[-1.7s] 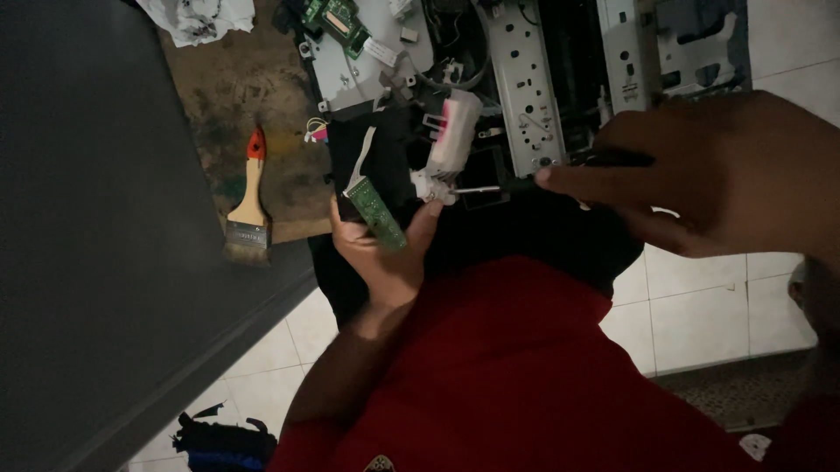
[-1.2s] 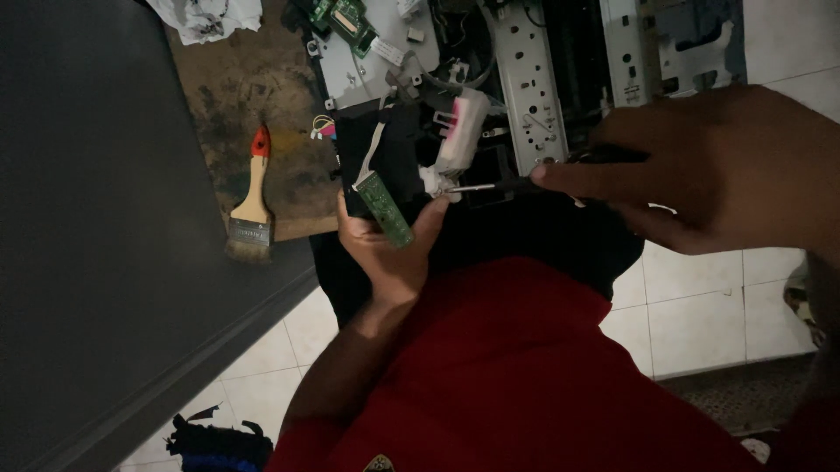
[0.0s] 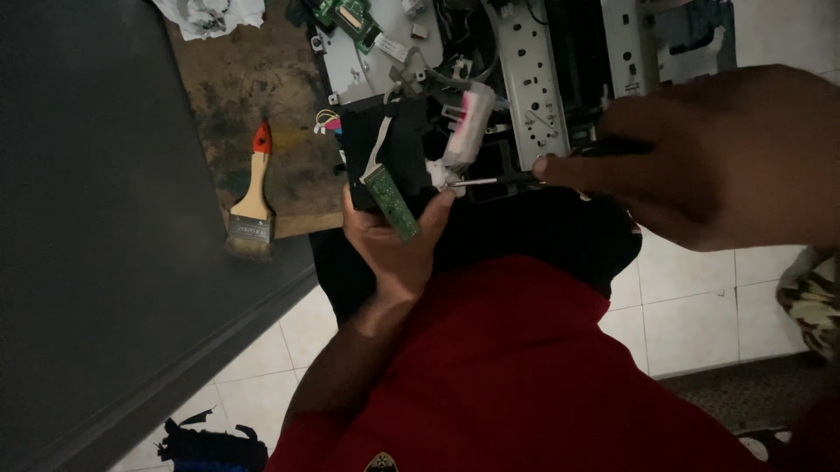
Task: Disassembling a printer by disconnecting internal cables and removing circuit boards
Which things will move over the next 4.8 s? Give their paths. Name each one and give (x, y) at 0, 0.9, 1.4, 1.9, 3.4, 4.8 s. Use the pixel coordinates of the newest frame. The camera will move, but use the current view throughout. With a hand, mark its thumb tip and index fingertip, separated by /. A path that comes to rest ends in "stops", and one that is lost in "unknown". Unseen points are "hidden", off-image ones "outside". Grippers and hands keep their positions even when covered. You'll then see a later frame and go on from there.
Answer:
black and red screwdriver: (577, 165) (592, 164) (590, 156) (595, 164) (595, 168) (591, 160)
left hand: (446, 192)/(386, 167) (452, 195)/(383, 169) (451, 193)/(383, 171) (453, 197)/(373, 165) (453, 195)/(378, 170) (447, 204)/(357, 183)
right hand: (636, 183)/(543, 162) (644, 199)/(627, 111) (648, 185)/(622, 104) (643, 194)/(654, 151) (652, 209)/(624, 106) (633, 205)/(626, 115)

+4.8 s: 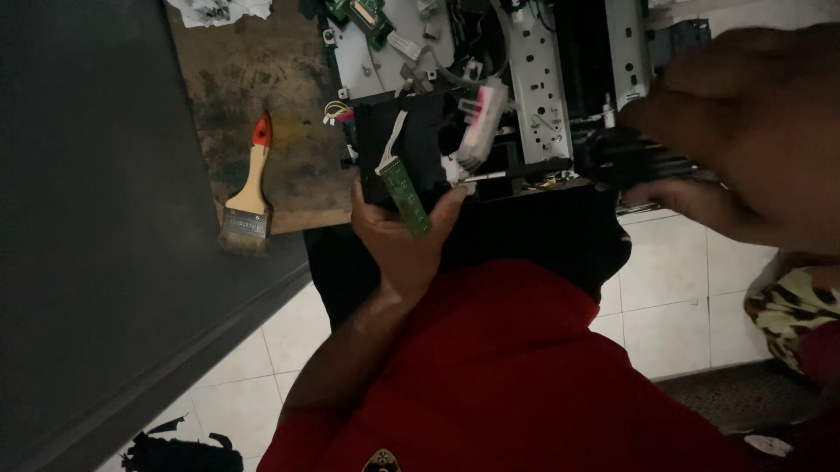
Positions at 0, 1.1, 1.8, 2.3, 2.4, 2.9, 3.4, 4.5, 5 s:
black and red screwdriver: (597, 161) (596, 162) (596, 163) (594, 159) (593, 164) (593, 159) (597, 165) (597, 189) (613, 145)
left hand: (451, 202)/(362, 178) (462, 190)/(401, 159) (458, 190)/(395, 158) (459, 192)/(398, 158) (459, 193)/(393, 156) (461, 191)/(398, 161) (459, 190)/(392, 159) (464, 188)/(398, 159) (472, 192)/(396, 157)
right hand: (636, 206)/(632, 119) (630, 181)/(633, 137) (611, 213)/(605, 102) (617, 187)/(629, 121) (617, 227)/(613, 128) (626, 184)/(613, 108) (638, 198)/(604, 114) (619, 216)/(548, 170) unknown

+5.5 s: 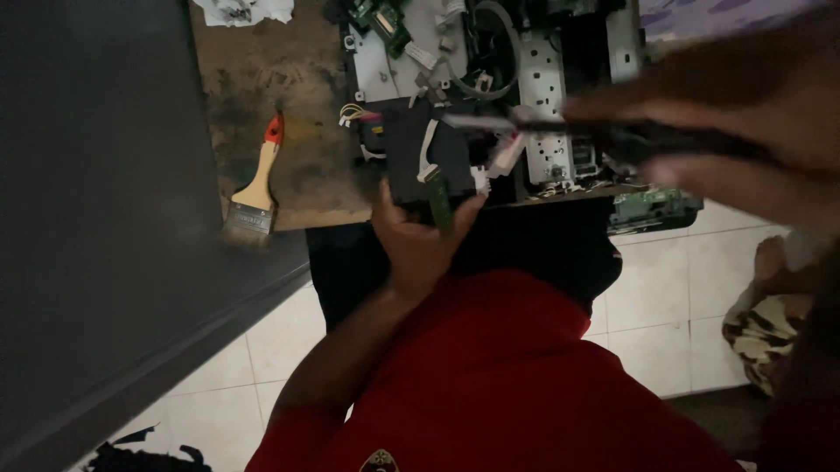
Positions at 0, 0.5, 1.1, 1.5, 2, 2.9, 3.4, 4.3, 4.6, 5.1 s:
black and red screwdriver: (617, 135) (285, 96) (283, 97) (293, 84) stops
black printer carriage assembly with green circuit board: (430, 157) (440, 154) (444, 159) (447, 166) (444, 157) (444, 158) (428, 150) (411, 156) (417, 150) (428, 148)
small screw: hidden hidden hidden hidden hidden hidden (555, 182) (523, 162) (522, 154) hidden
left hand: (485, 207)/(412, 177) (467, 206)/(418, 180) (456, 208)/(432, 174) (465, 220)/(418, 175) (460, 207)/(430, 175) (463, 212)/(419, 180) (451, 205)/(397, 179) (441, 200)/(394, 174) (451, 192)/(406, 182) (457, 190)/(415, 173)
right hand: (764, 77)/(701, 76) (333, 36)/(308, 52) (284, 93)/(278, 87) (358, 56)/(372, 42) (415, 66)/(418, 69) (429, 40)/(431, 32) (549, 169)/(569, 159) (528, 174)/(527, 164) (528, 161)/(525, 153) (524, 167)/(517, 167)

